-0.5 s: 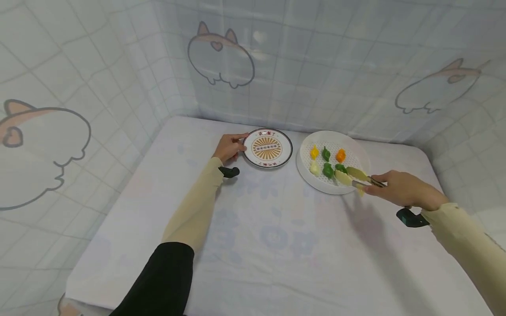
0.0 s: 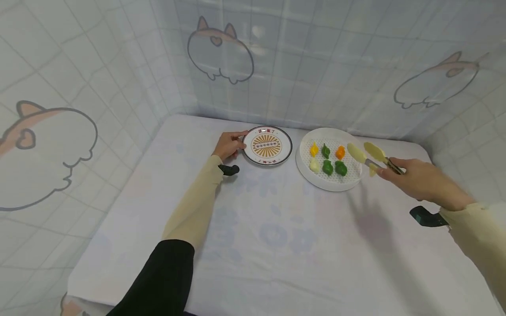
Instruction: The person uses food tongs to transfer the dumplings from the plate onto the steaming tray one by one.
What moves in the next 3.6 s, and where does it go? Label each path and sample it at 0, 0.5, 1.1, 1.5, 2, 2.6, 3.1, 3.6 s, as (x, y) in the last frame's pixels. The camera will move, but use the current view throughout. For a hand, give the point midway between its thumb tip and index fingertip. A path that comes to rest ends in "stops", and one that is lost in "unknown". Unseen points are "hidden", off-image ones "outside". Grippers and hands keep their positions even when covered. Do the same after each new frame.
yellow-tipped metal food tongs: (376, 160) (337, 149) (288, 148) (274, 147) (268, 147) stops
right hand: (379, 165) (337, 154) (289, 155) (274, 154) (269, 153) stops

